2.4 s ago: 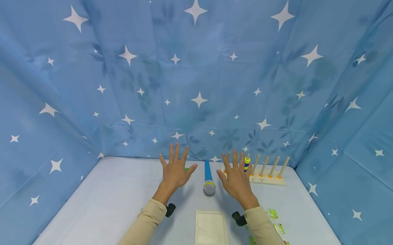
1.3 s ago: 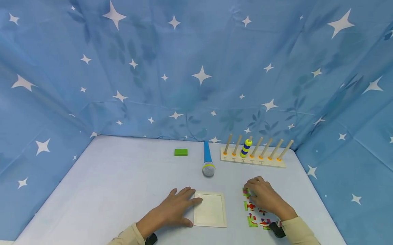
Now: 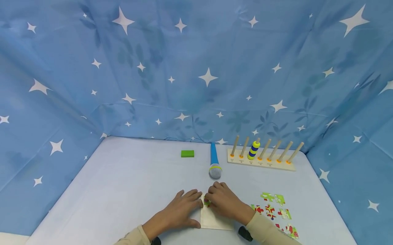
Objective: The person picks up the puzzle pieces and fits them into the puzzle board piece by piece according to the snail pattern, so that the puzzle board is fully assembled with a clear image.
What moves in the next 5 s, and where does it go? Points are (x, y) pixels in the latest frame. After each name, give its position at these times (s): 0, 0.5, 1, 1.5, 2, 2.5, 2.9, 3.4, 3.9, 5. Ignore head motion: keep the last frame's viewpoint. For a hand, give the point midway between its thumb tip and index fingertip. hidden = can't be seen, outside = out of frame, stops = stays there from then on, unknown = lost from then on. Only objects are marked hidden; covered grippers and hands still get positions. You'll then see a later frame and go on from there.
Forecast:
green edge puzzle piece with white cloud: (268, 197) (268, 197) (268, 197) (267, 197) (267, 197) (255, 190) (218, 200) stops
right hand: (211, 204) (210, 204) (211, 200) (261, 190) (269, 199) (258, 193) (221, 201) (218, 203) (217, 204) (281, 199)

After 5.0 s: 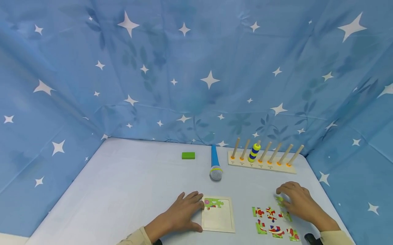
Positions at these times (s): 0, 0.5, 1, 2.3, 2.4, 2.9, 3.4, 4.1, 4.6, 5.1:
green corner puzzle piece with snail eyes: (281, 201) (281, 201) (274, 197) (224, 203) stops
green-edged puzzle piece with red shell: (258, 212) (258, 212) (258, 212) (258, 212) (258, 212) (258, 212) (258, 212) (257, 209) (224, 209) (208, 210)
right hand: (282, 201) (284, 206) (275, 201) (227, 206) (227, 206) (246, 203) (262, 216) (258, 214) (227, 211) (211, 214)

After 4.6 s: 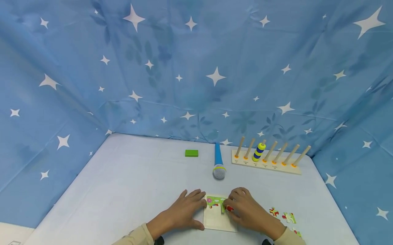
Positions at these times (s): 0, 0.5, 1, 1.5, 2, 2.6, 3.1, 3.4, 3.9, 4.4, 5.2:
green-edged puzzle piece with red shell: (227, 208) (211, 209) stops
red and white center puzzle piece: (274, 212) (274, 212) (274, 212) (274, 213) (273, 214) (273, 213) (268, 209) (242, 207) (220, 211) stops
right hand: (230, 211) (214, 213) (213, 213) (240, 198) (273, 214) (276, 218) (270, 212) (245, 208) (223, 214) (222, 213) (251, 206)

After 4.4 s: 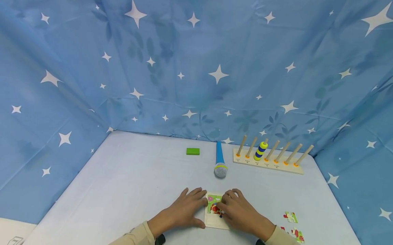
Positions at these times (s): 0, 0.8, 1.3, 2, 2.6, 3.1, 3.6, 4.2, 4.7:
green edge puzzle piece with snail face: (291, 217) (291, 216) (290, 216) (289, 214) (238, 207) (228, 209) stops
right hand: (223, 212) (253, 205) (293, 218) (290, 219) (241, 210) (230, 211) (230, 212) (236, 211) (266, 225)

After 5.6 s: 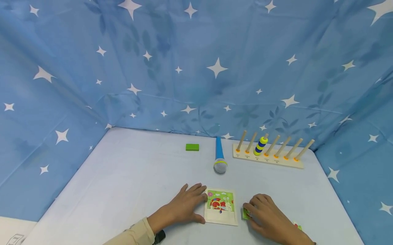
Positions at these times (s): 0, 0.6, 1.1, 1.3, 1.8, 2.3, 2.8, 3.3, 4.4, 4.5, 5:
green corner puzzle piece with shell tip: (247, 214) (212, 213) stops
puzzle piece with red and purple stripes: (280, 226) (280, 226) (280, 226) (280, 226) (280, 226) (280, 225) (280, 224) (272, 219) (217, 210) (218, 211) (219, 215)
right hand: (248, 216) (215, 215) (213, 216) (213, 214) (231, 207) (272, 221) (281, 230) (272, 224) (220, 214) (221, 215) (226, 221)

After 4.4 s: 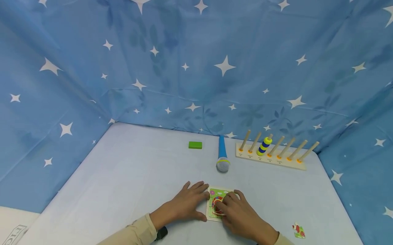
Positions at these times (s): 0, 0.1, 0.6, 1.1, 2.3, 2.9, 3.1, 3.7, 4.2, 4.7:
green corner puzzle piece with red mushroom: (298, 231) (298, 231) (298, 231) hidden (287, 222) (232, 214) stops
right hand: (223, 213) (224, 214) (228, 220) (284, 220) (283, 225) (236, 216) stops

